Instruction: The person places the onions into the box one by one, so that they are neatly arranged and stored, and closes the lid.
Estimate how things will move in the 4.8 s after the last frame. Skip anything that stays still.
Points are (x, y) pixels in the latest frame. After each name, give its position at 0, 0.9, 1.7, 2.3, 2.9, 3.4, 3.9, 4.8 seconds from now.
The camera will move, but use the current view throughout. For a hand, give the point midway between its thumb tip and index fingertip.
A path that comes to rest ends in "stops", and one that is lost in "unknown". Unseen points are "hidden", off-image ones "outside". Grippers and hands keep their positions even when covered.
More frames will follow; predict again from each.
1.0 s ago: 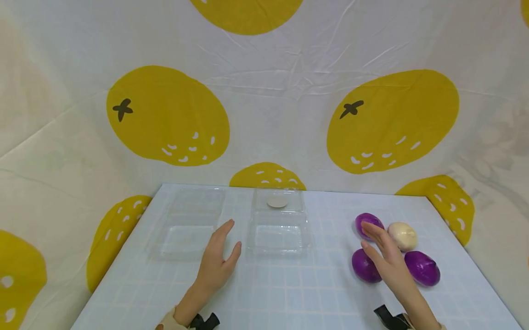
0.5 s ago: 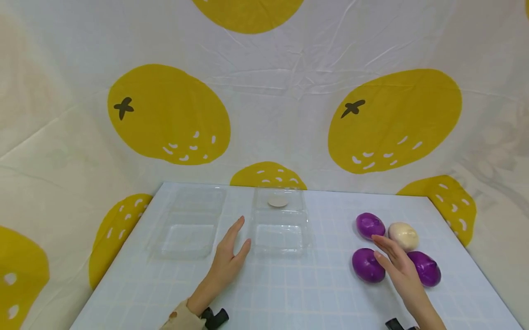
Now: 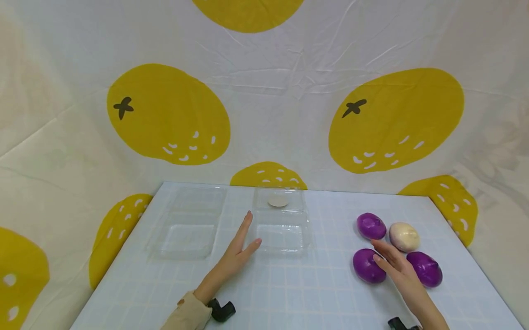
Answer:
round purple onion: (369, 265) (369, 265) (369, 263) (363, 255) (348, 238) (334, 222) (315, 210) (278, 212)
right hand: (375, 250) (373, 266) (371, 264) (367, 256) (352, 238) (336, 222) (318, 211) (277, 212)

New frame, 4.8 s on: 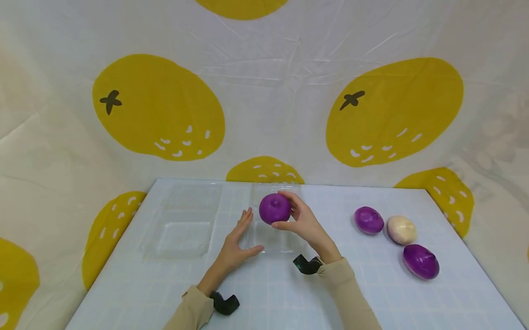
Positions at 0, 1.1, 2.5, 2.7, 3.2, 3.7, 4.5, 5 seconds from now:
round purple onion: (275, 209) (267, 228) stops
right hand: (274, 209) (265, 229) (273, 219) (280, 213) (309, 194) (346, 188) (366, 209) (366, 219)

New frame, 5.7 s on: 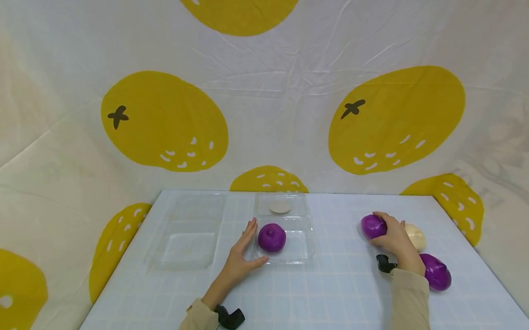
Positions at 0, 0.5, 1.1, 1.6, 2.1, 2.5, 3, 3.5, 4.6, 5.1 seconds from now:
round purple onion: (374, 227) (374, 226) (371, 223) (369, 219) (358, 210) (353, 209) (337, 213) (316, 225) (299, 243) (297, 246)
right hand: (375, 229) (375, 228) (371, 224) (367, 219) (355, 211) (349, 209) (335, 212) (314, 226) (295, 244) (293, 247)

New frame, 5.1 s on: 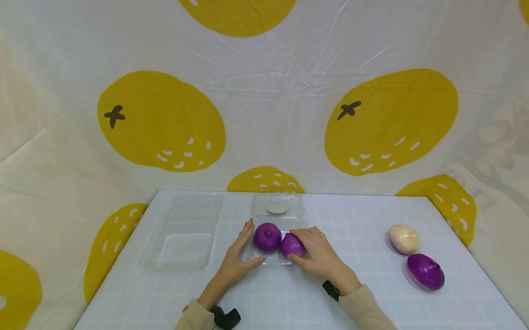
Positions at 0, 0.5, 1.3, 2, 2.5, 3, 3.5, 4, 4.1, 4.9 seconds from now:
right hand: (289, 247) (289, 245) (292, 245) (308, 216) (320, 211) (309, 219) stops

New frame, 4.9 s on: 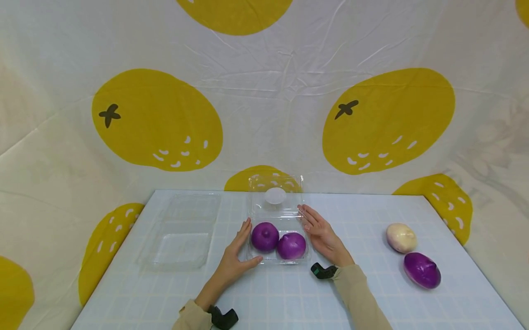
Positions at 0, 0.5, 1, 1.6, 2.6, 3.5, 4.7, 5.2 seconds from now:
left hand: (255, 243) (255, 244) (255, 243) (255, 243) (254, 244) (241, 233) (245, 244) (250, 264)
right hand: (305, 218) (306, 216) (305, 219) (310, 217) (309, 215) (307, 226) (311, 243) (308, 262)

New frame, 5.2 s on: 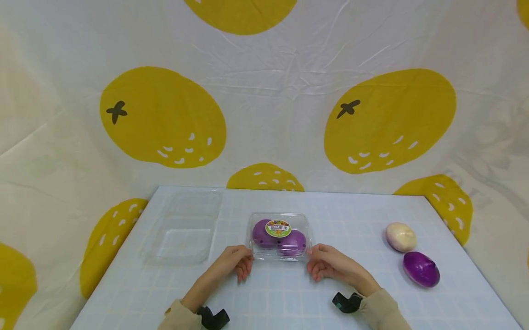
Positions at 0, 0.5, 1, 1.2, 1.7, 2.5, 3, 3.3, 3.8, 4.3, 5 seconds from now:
round purple onion: (266, 234) (266, 234) (266, 234) (266, 234) (266, 234) (266, 234) (266, 234) (266, 231) (266, 228) (267, 218) (267, 203)
round purple onion: (293, 243) (293, 243) (293, 243) (293, 243) (293, 243) (293, 243) (293, 243) (292, 241) (292, 237) (291, 227) (289, 211)
clear plastic clamshell box with oval label: (279, 237) (279, 237) (279, 237) (279, 236) (279, 236) (279, 236) (279, 236) (279, 235) (278, 231) (278, 221) (278, 206)
left hand: (251, 259) (255, 263) (254, 262) (254, 261) (256, 261) (257, 261) (257, 261) (257, 259) (257, 255) (256, 241) (258, 223)
right hand: (308, 259) (305, 262) (305, 263) (305, 262) (306, 263) (305, 263) (305, 262) (305, 261) (303, 256) (301, 245) (300, 222)

